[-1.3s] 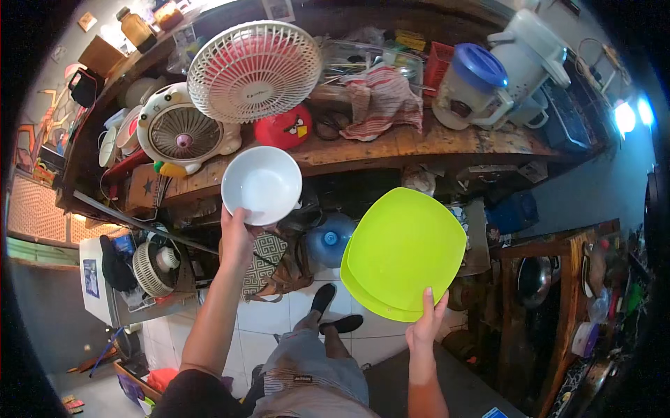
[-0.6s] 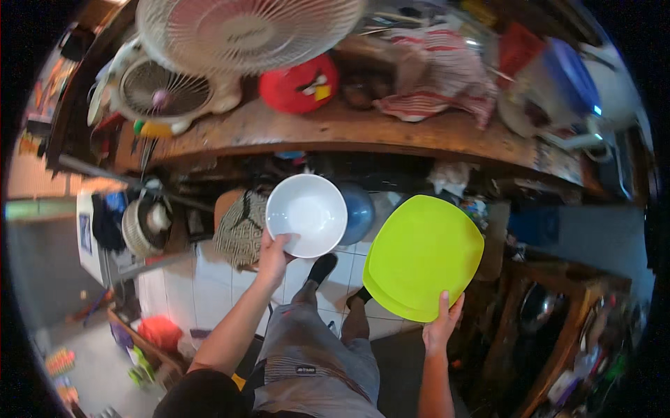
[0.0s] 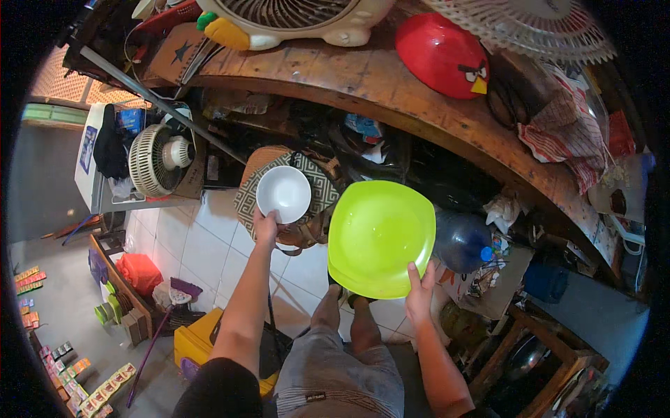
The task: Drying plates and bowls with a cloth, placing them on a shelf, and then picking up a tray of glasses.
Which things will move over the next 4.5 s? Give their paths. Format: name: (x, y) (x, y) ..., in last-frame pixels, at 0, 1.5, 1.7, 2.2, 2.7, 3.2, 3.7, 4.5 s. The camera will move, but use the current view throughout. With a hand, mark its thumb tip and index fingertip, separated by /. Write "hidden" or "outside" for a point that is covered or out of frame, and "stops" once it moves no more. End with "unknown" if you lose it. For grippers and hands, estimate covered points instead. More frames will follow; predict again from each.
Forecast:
white bowl: (284, 194) (273, 183) (279, 179) (266, 170) hidden hidden hidden hidden
lime green square plate: (382, 237) (350, 219) (337, 213) (315, 208) (275, 185) (277, 183) stops
lime green square plate: (381, 243) (348, 225) (335, 219) (313, 213) (354, 218) (358, 219) (420, 244) (500, 272)
red and white striped cloth: (565, 134) (565, 134) (565, 134) (565, 134) (565, 134) (565, 134) (565, 134) (588, 178)
left hand: (274, 211)/(267, 202) (257, 190)/(255, 188) (263, 187)/(257, 185) (271, 201)/(270, 201) (239, 192)/(243, 193) (240, 187)/(240, 193) (406, 219)/(394, 198) (555, 195)/(561, 177)
right hand: (413, 263)/(416, 256) (380, 240)/(385, 231) (369, 230)/(372, 223) (346, 221)/(350, 218) (382, 226)/(386, 221) (389, 235)/(396, 226) (446, 274)/(451, 263) (514, 308)/(515, 297)

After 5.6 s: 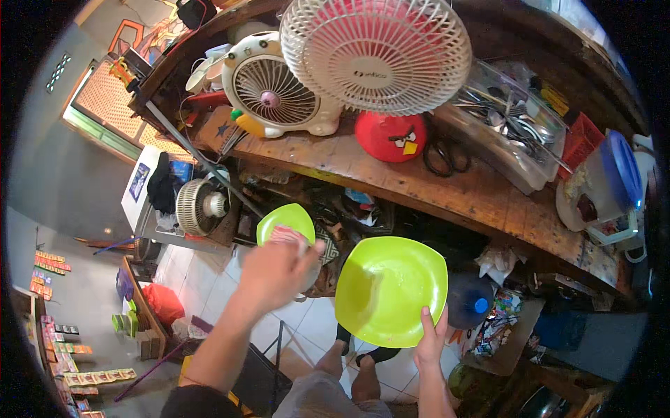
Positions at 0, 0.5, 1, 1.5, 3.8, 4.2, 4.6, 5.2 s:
lime green square plate: (392, 292) (379, 285) (393, 283) (394, 281) (386, 280) (376, 292) (378, 304) (378, 308)
red and white striped cloth: (294, 254) (356, 280) (374, 278) (377, 284) (372, 299) (345, 299) (362, 292) (366, 290)
left hand: (320, 250)/(294, 264) (357, 320)/(356, 296) (383, 322)/(368, 277) (382, 325)/(381, 276) (356, 320)/(385, 302) (337, 284)/(341, 278) (382, 323)/(376, 297) (383, 312)/(379, 283)
right hand: (425, 309)/(433, 293) (412, 301)/(409, 287) (432, 298)/(423, 286) (437, 297)/(424, 287) (429, 295)/(415, 287) (411, 304)/(402, 295) (405, 312)/(392, 305) (416, 313)/(396, 310)

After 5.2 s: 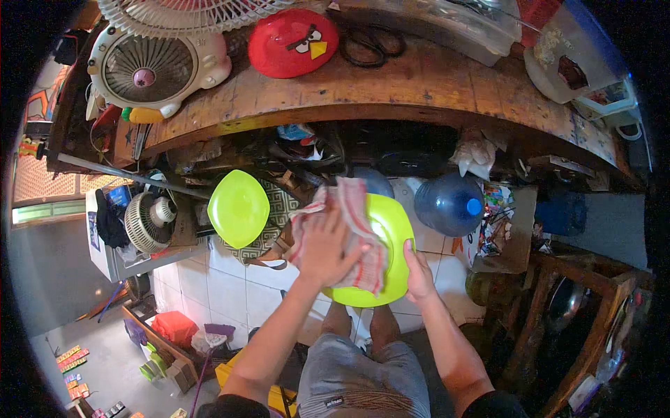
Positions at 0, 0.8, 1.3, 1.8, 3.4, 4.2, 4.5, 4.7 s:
lime green square plate: (363, 249) (370, 247) (389, 234) (374, 234) (378, 253) (397, 253) (386, 255) (378, 242)
red and white striped cloth: (340, 234) (335, 229) (362, 246) (319, 236) (374, 234) (370, 246) (373, 240) (372, 258)
left hand: (369, 251)/(354, 220) (364, 249)/(357, 223) (389, 269)/(380, 228) (328, 227)/(327, 218) (382, 253)/(385, 219) (385, 263)/(374, 225) (403, 270)/(397, 221) (394, 288)/(389, 238)
right hand: (407, 240)/(384, 243) (418, 232)/(391, 240) (435, 234)/(411, 237) (425, 232)/(409, 231) (430, 244)/(405, 236) (438, 249)/(420, 244) (427, 249)/(410, 249) (432, 240)/(410, 242)

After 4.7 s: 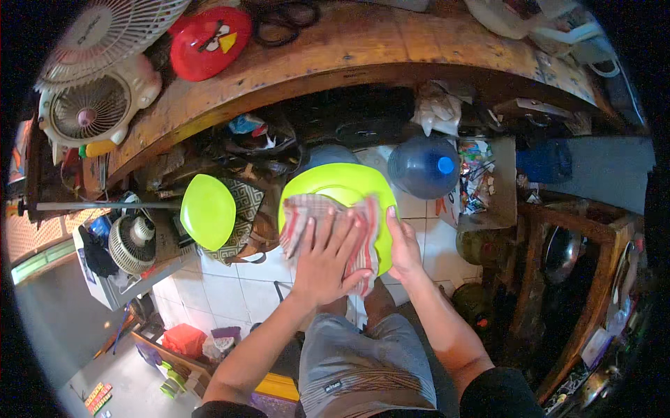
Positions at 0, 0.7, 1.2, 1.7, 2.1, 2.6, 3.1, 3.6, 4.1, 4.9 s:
lime green square plate: (338, 220) (193, 260) (116, 228) (104, 219) (97, 210) (93, 195) (98, 203) (89, 198) (70, 188) (75, 185)
red and white striped cloth: (332, 238) (161, 287) (115, 294) (106, 263) (74, 212) (86, 180) (67, 173) (55, 169) (63, 128) (65, 112)
left hand: (363, 265)/(345, 215) (185, 313)/(180, 304) (114, 292)/(109, 279) (103, 256)/(101, 245) (72, 210)/(70, 205) (77, 172)/(77, 171) (58, 165)/(57, 164) (51, 149)/(49, 145) (62, 91)/(63, 89) unknown
right hand: (394, 209)/(373, 214) (199, 220)/(200, 231) (113, 225)/(119, 200) (104, 225)/(100, 174) (106, 234)/(100, 194) (102, 222)/(93, 192) (105, 231)/(101, 200) (96, 226)/(92, 198) (79, 215)/(73, 184) (82, 208)/(78, 178)

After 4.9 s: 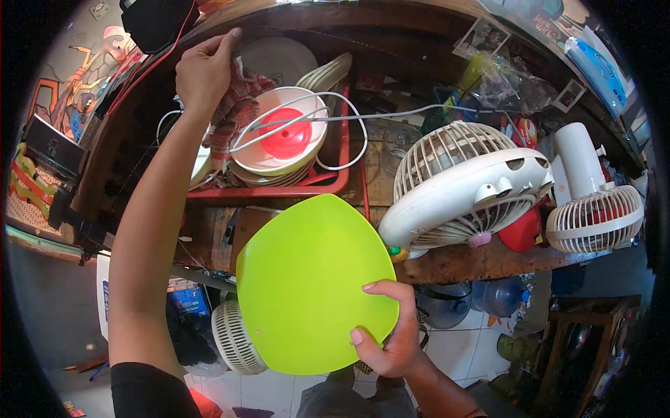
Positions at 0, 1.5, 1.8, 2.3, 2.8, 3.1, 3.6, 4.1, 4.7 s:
red and white striped cloth: (234, 110) (230, 119) (309, 84) (297, 39) (399, 132) (258, 90) (239, 121) (239, 98) (204, 149)
left hand: (234, 30)/(222, 38) (284, 70)/(270, 59) (342, 40)/(335, 27) outside (470, 67)/(457, 72) (250, 32)/(245, 25) (254, 85)/(254, 80) (237, 34)/(226, 34) (186, 127)/(181, 121)
right hand: (356, 333)/(370, 288) (357, 331)/(369, 290) (352, 330)/(363, 291) (352, 332)/(362, 292) (351, 332)/(361, 292) (351, 329)/(362, 288) (345, 318)/(353, 275) (349, 319)/(360, 277) (376, 360)/(404, 316)

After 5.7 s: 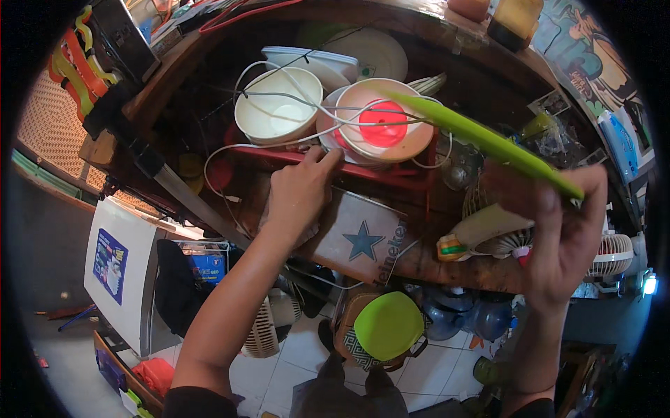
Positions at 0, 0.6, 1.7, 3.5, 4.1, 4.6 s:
lime green square plate: (476, 141) (458, 63) (434, 50) (340, 50) (340, 50) hidden
red and white striped cloth: (288, 232) (304, 240) (299, 154) (298, 166) (291, 344) (368, 387)
left hand: (324, 174)/(334, 157) (333, 189)/(338, 173) (331, 87)/(338, 64) (321, 153)/(311, 125) (281, 361)/(302, 355) (361, 395)/(347, 389)
right hand: (546, 187)/(549, 177) (482, 30)/(479, 16) (478, 2)/outside (330, 113)/(344, 82) (413, 275)/(411, 223) (443, 375)/(438, 360)

